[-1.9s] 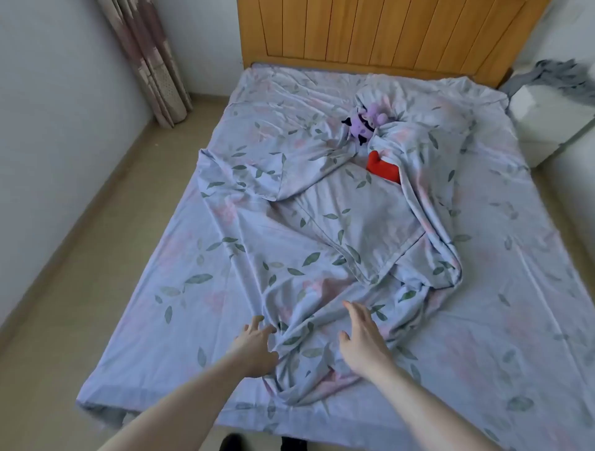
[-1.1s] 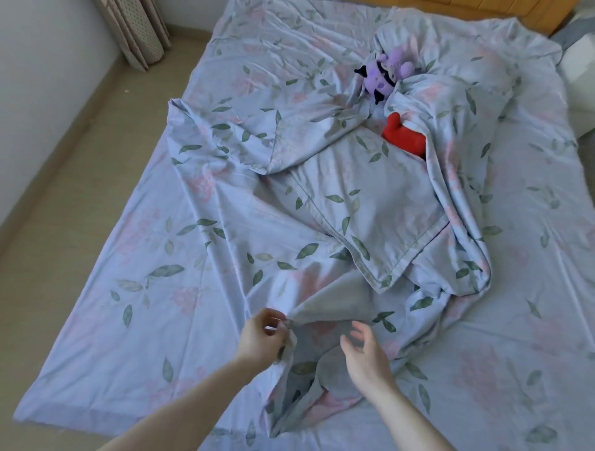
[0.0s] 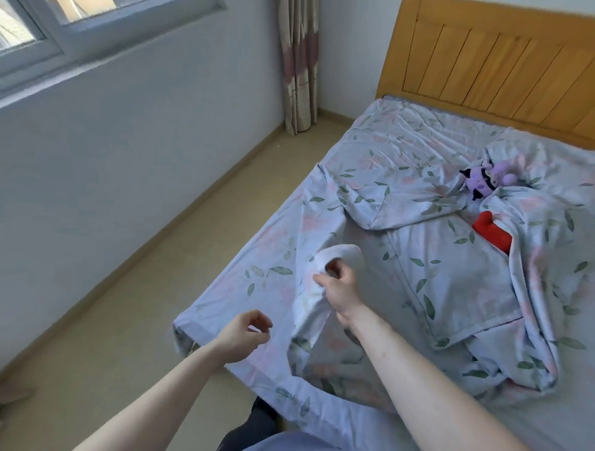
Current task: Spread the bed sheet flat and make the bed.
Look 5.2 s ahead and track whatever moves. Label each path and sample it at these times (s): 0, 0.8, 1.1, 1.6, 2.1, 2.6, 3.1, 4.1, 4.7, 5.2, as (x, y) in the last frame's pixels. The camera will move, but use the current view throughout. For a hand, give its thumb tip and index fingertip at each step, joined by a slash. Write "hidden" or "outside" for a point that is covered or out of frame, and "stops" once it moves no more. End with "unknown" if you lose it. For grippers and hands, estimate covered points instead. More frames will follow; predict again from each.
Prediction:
loose lavender floral bed sheet: (381, 279) (383, 292) (374, 295) (302, 275) (227, 275) (181, 248) (190, 227) (191, 184) (187, 190) (168, 206)
left hand: (265, 337)/(268, 331) (277, 271)/(274, 275) (231, 280)/(233, 279) (205, 301)/(202, 300) (120, 299)/(127, 299) (138, 279)/(150, 267) (165, 245)/(184, 248) (143, 225)/(138, 218) (182, 207)/(185, 213) (161, 206)/(152, 205)
right hand: (313, 279)/(316, 271) (297, 333)/(293, 324) (282, 322)/(281, 314) (225, 325)/(209, 318) (122, 344)/(155, 311) (127, 287)/(112, 291) (90, 299)/(103, 292) (136, 270)/(133, 269) (84, 259)/(64, 265) (69, 273)/(47, 291)

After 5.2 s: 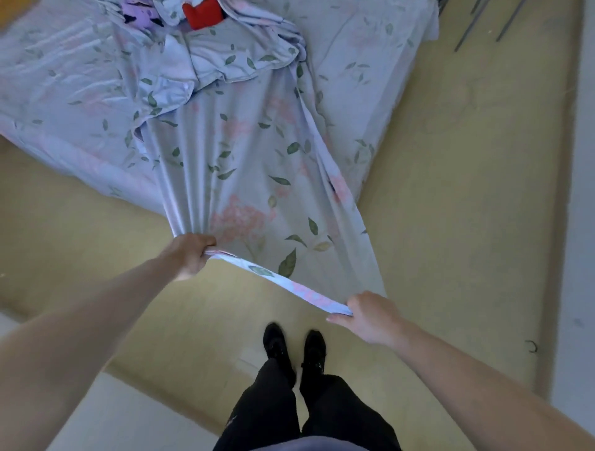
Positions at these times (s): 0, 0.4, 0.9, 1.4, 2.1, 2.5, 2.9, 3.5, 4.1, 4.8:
loose lavender floral bed sheet: (246, 139) (251, 155) (215, 143) (226, 149) (242, 179) (240, 187) (251, 184) (261, 186) (267, 187) (282, 186)
left hand: (204, 252)/(207, 254) (217, 270)/(221, 273) (231, 256)/(223, 257) (210, 242)/(216, 241) (161, 247)/(170, 246) (166, 255)/(173, 256) (229, 247)/(233, 243) (277, 245)/(282, 239) (317, 252)/(339, 251) (342, 245)/(349, 245)
right hand: (330, 315)/(362, 316) (363, 341)/(362, 335) (253, 277)/(262, 264) (279, 275)/(272, 279) (336, 291)/(328, 289) (300, 315)/(307, 303) (317, 253)/(327, 258) (327, 258)/(330, 272) (325, 300)/(324, 304) (337, 323)/(345, 323)

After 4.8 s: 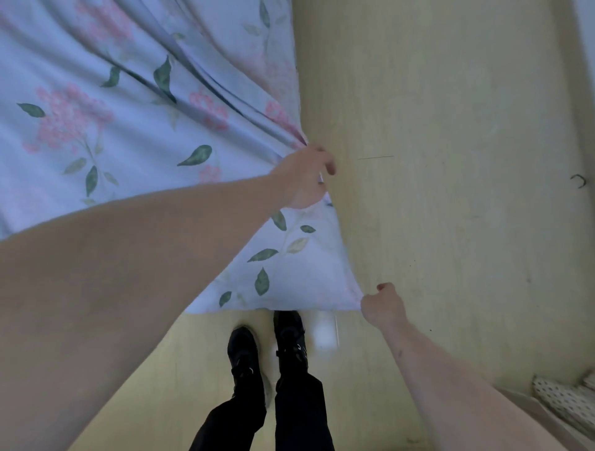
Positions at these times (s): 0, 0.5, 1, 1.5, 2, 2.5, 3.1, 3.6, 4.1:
loose lavender floral bed sheet: (149, 130) (71, 127) (63, 155) outside outside outside outside outside outside
left hand: (318, 182)/(330, 176) (112, 292)/(101, 277) (27, 260)/(11, 272) outside outside outside outside outside outside
right hand: (368, 302)/(378, 291) (224, 264)/(224, 271) (152, 273)/(193, 261) (46, 332)/(76, 298) outside outside outside outside outside

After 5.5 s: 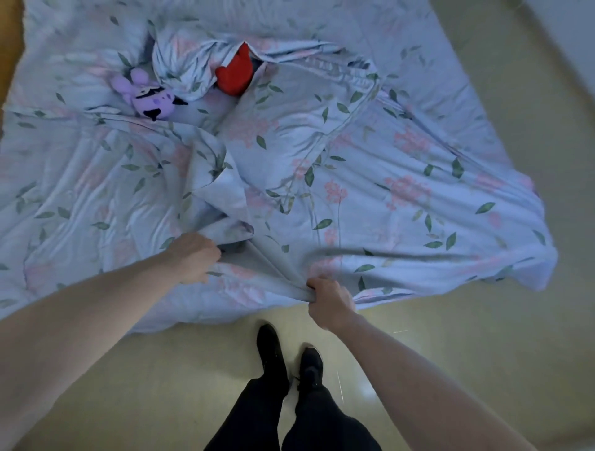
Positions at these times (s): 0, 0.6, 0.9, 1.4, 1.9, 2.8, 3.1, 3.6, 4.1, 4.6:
loose lavender floral bed sheet: (344, 205) (354, 232) (351, 230) (306, 239) (256, 260) (159, 286) (144, 290) (117, 296) (65, 306) (47, 283)
left hand: (213, 279)/(203, 266) (153, 297)/(142, 305) (168, 306)/(158, 320) (136, 306)/(144, 298) (38, 284)/(64, 263) outside outside outside outside outside
right hand: (321, 302)/(307, 297) (312, 349)/(299, 324) (239, 330)/(242, 281) (214, 323)/(217, 333) (210, 354)/(192, 351) (51, 338)/(43, 354) (35, 350)/(22, 378) (75, 372)/(88, 368) outside outside

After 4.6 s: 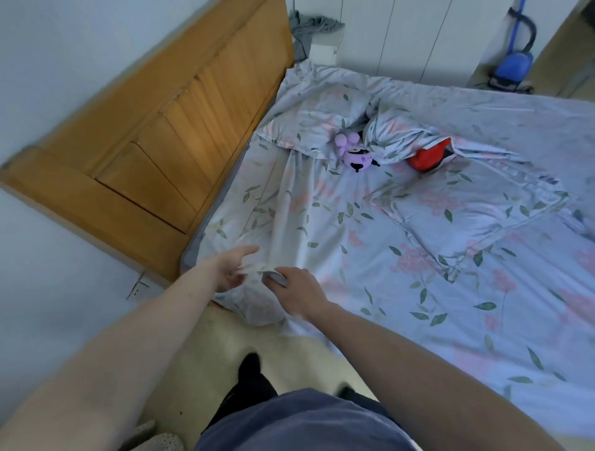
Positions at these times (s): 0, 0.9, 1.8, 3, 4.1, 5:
loose lavender floral bed sheet: (409, 274) (337, 257) (298, 255) (293, 249) (291, 252) (384, 281)
left hand: (260, 250)/(257, 255) (183, 244)/(182, 255) (197, 307)/(191, 317) (226, 256)/(219, 259) (201, 276)/(196, 283) (235, 308)/(251, 298)
right hand: (266, 275)/(283, 292) (200, 290)/(199, 291) (212, 341)/(207, 344) (253, 297)/(249, 306) (245, 295)/(250, 295) (296, 302)/(299, 318)

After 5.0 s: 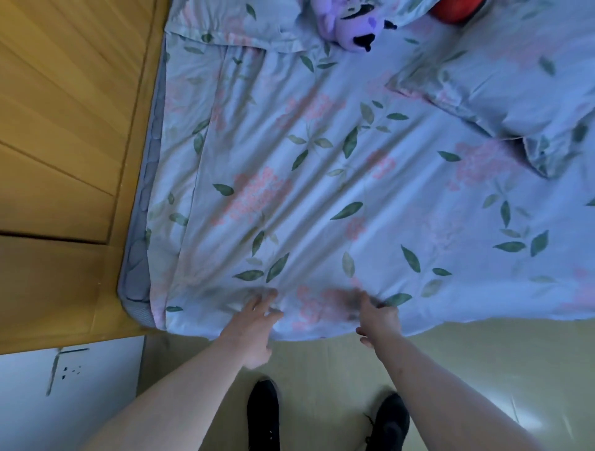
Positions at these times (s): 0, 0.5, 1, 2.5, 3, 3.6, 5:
left hand: (263, 343)/(281, 311) (373, 280)/(373, 267) (394, 325)/(406, 283) (513, 285)/(499, 272) outside outside outside
right hand: (362, 291)/(371, 312) (461, 286)/(473, 282) (438, 313)/(455, 312) outside outside outside outside

